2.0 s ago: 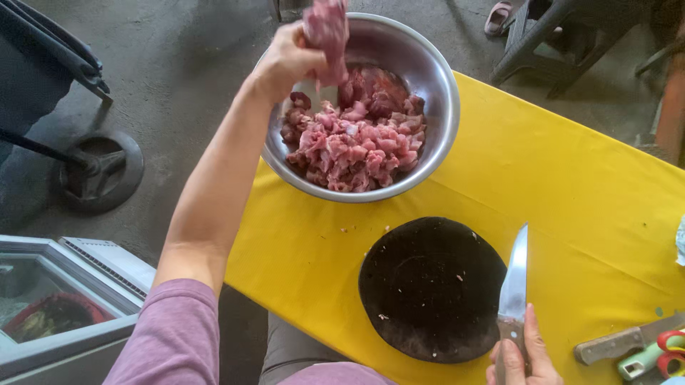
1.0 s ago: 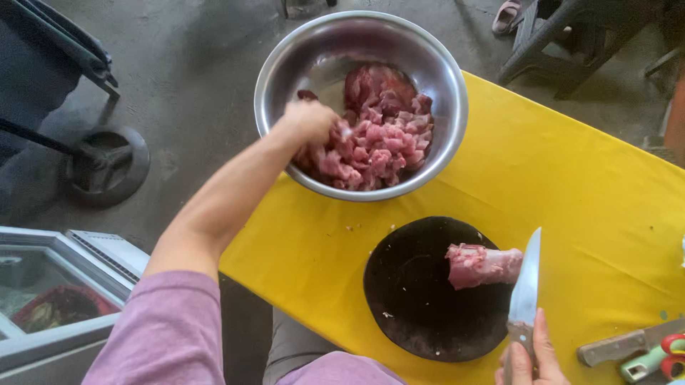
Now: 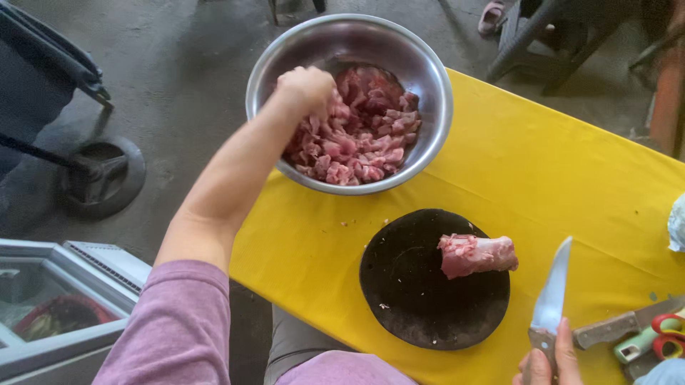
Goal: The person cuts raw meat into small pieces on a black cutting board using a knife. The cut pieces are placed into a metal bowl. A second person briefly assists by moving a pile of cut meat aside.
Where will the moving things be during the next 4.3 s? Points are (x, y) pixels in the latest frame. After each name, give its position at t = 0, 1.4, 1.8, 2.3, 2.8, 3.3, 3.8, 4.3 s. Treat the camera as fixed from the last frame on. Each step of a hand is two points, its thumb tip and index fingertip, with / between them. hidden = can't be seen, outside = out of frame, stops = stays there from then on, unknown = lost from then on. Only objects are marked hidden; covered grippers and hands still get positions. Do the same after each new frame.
wooden-handled kitchen knife: (548, 311) (475, 283) (484, 266) (507, 301) (469, 297) (437, 263) (445, 265) (430, 321)
large chunk of raw meat: (477, 256) (442, 239) (443, 241) (455, 237) (441, 255) (436, 250) (433, 250) (492, 241)
left hand: (330, 115)/(330, 101) (431, 272)/(427, 240) (427, 286)/(434, 240) (465, 215)/(454, 188) (430, 234)/(429, 210) (425, 234)/(422, 219) (411, 245)/(410, 232) (383, 202)/(383, 197)
right hand: (540, 358)/(570, 330) (470, 323)/(488, 285) (477, 309)/(497, 272) (496, 348)/(521, 310) (465, 346)/(483, 305) (439, 309)/(449, 267) (444, 302)/(456, 264) (437, 362)/(441, 317)

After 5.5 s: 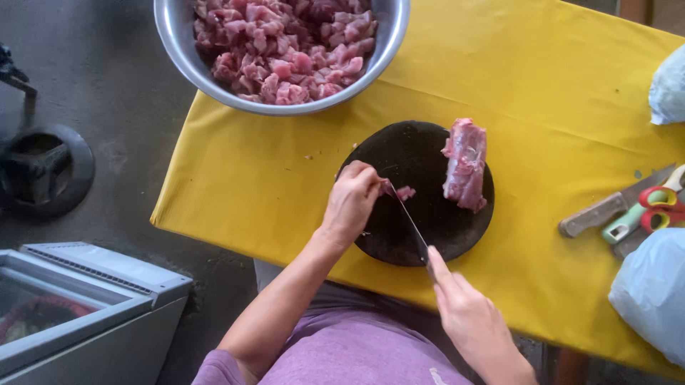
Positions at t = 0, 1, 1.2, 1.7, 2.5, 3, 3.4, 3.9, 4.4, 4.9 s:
wooden-handled kitchen knife: (417, 234) (408, 236) (390, 208) (462, 251) (469, 224) (437, 194) (429, 164) (432, 188) (425, 163) (446, 222)
large chunk of raw meat: (466, 165) (466, 165) (466, 165) (466, 165) (456, 185) (427, 179) (431, 175) (430, 181) (441, 167) (445, 177)
slice of raw meat: hidden hidden hidden hidden hidden hidden hidden hidden (418, 185) (391, 151)
left hand: (382, 183)/(377, 181) (373, 196)/(373, 192) (375, 199)/(376, 195) (402, 205)/(413, 187) (461, 174)/(455, 149) (413, 161)/(405, 145) (421, 169)/(414, 150) (412, 167)/(403, 150) (407, 173)/(404, 154) (383, 140)/(380, 123)
right hand: (436, 291)/(433, 247) (426, 286)/(422, 245) (406, 256)/(404, 219) (471, 311)/(476, 268) (464, 264)/(481, 230) (442, 242)/(448, 202) (439, 212)/(439, 172) (444, 231)/(444, 192) (435, 210)/(434, 173) (460, 273)/(463, 232)

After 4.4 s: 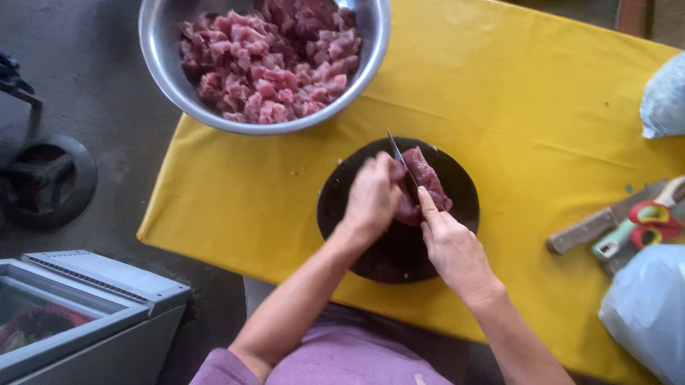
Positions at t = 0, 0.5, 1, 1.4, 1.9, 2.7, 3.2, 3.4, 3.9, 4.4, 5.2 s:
wooden-handled kitchen knife: (410, 178) (431, 237) (402, 228) (405, 227) (389, 203) (412, 245) (441, 207) (436, 212) (465, 207) (406, 227) (398, 222)
large chunk of raw meat: (425, 182) (429, 192) (429, 192) (429, 192) (429, 192) (429, 192) (449, 193) (447, 198) (484, 189) (474, 186) (474, 186)
slice of raw meat: (405, 199) (373, 167) (383, 199) (383, 198) (377, 201) (385, 232) (367, 205) (348, 152) (384, 198) (379, 181) (373, 177)
strip of raw meat: hidden hidden hidden hidden (391, 187) (403, 221) (424, 200) (418, 203) (462, 178) (450, 183) (450, 183)
left hand: (393, 187)/(389, 168) (364, 156)/(361, 140) (385, 210)/(374, 168) (382, 211)/(377, 171) (378, 203)/(383, 179) (374, 239)/(373, 229) (357, 223)/(362, 222) (358, 189)/(341, 173) (380, 223)/(386, 198) (377, 198)/(375, 195) (365, 188)/(362, 183)
right hand: (421, 224)/(419, 187) (447, 290)/(448, 248) (408, 274)/(413, 232) (413, 274)/(416, 232) (397, 250)/(400, 208) (429, 285)/(427, 246) (449, 246)/(450, 205) (444, 257)/(447, 215) (467, 247)/(475, 210) (414, 275)/(414, 232) (406, 265)/(405, 224)

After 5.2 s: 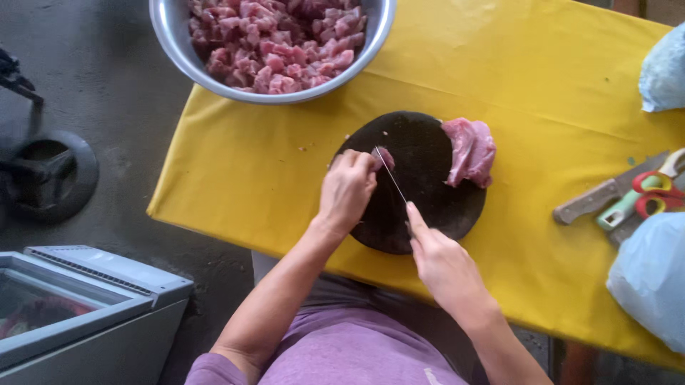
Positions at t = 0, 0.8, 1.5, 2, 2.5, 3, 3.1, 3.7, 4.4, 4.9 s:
wooden-handled kitchen knife: (405, 202) (443, 186) (408, 178) (415, 204) (413, 214) (432, 197) (431, 196) (421, 201) (397, 169) (423, 214)
slice of raw meat: (380, 160) (398, 159) (391, 161) (383, 163) (380, 156) (380, 160) (376, 163) (406, 198) (386, 164) (366, 147)
left hand: (372, 171)/(369, 166) (406, 186)/(407, 161) (388, 171)/(386, 169) (381, 172)/(373, 163) (377, 153)/(373, 150) (373, 164)/(367, 160) (375, 170)/(368, 163) (394, 209)/(392, 198) (381, 178)/(379, 168) (375, 148)/(369, 143)
right hand: (412, 244)/(411, 204) (447, 226)/(453, 187) (418, 227)/(416, 190) (426, 249)/(424, 204) (426, 259)/(423, 219) (440, 233)/(443, 192) (440, 241)/(442, 199) (432, 241)/(434, 201) (409, 217)/(406, 180) (439, 257)/(439, 215)

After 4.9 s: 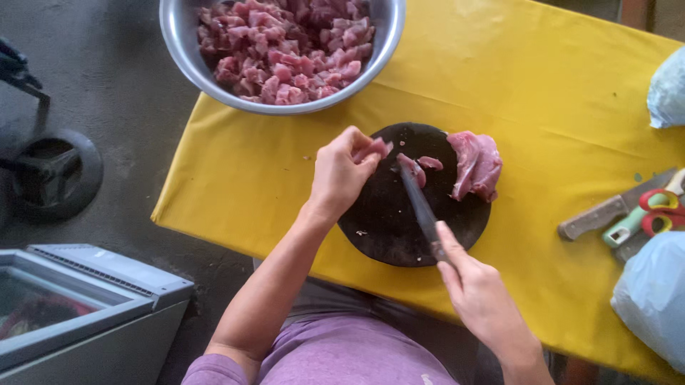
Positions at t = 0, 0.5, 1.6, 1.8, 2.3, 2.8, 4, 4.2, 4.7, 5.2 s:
wooden-handled kitchen knife: (426, 220) (435, 192) (407, 218) (412, 236) (401, 209) (396, 228) (397, 246) (406, 258) (429, 226) (408, 229)
slice of raw meat: (370, 151) (417, 198) (385, 167) (371, 144) (385, 171) (376, 183) (385, 201) (385, 201) hidden hidden
left hand: (380, 152)/(373, 147) (405, 183)/(398, 178) (377, 160)/(378, 150) (361, 144)/(365, 132) (383, 182)/(385, 169) (367, 191)/(366, 180) (362, 171)/(363, 166) (394, 188)/(398, 177) (385, 170)/(382, 162) (379, 188)/(378, 182)
right hand: (441, 264)/(443, 221) (439, 225)/(439, 186) (415, 268)/(419, 226) (427, 281)/(428, 238) (410, 244)/(414, 204) (406, 272)/(408, 229) (415, 290)/(410, 245) (421, 304)/(417, 260) (434, 268)/(438, 227) (421, 272)/(419, 226)

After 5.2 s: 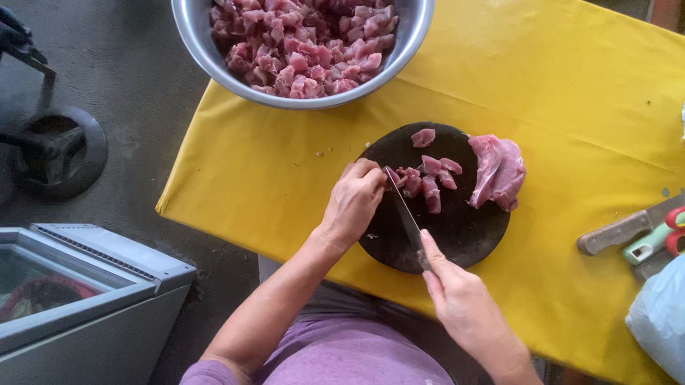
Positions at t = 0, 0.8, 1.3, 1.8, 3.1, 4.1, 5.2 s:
wooden-handled kitchen knife: (413, 230) (439, 245) (383, 227) (443, 207) (397, 182) (399, 209) (416, 235)
strip of raw meat: (486, 167) (486, 167) (465, 161) (388, 172) (383, 162) (363, 157) (373, 167)
left hand: (384, 187)/(383, 181) (403, 140)/(403, 132) (458, 144)/(456, 142) (385, 185)/(373, 176) (379, 175)/(378, 170) (362, 160)/(361, 154) (378, 173)/(373, 164)
right hand: (425, 275)/(425, 228) (454, 301)/(456, 251) (397, 264)/(393, 226) (448, 250)/(457, 209) (407, 224)/(406, 185) (410, 255)/(408, 216) (426, 284)/(427, 241)

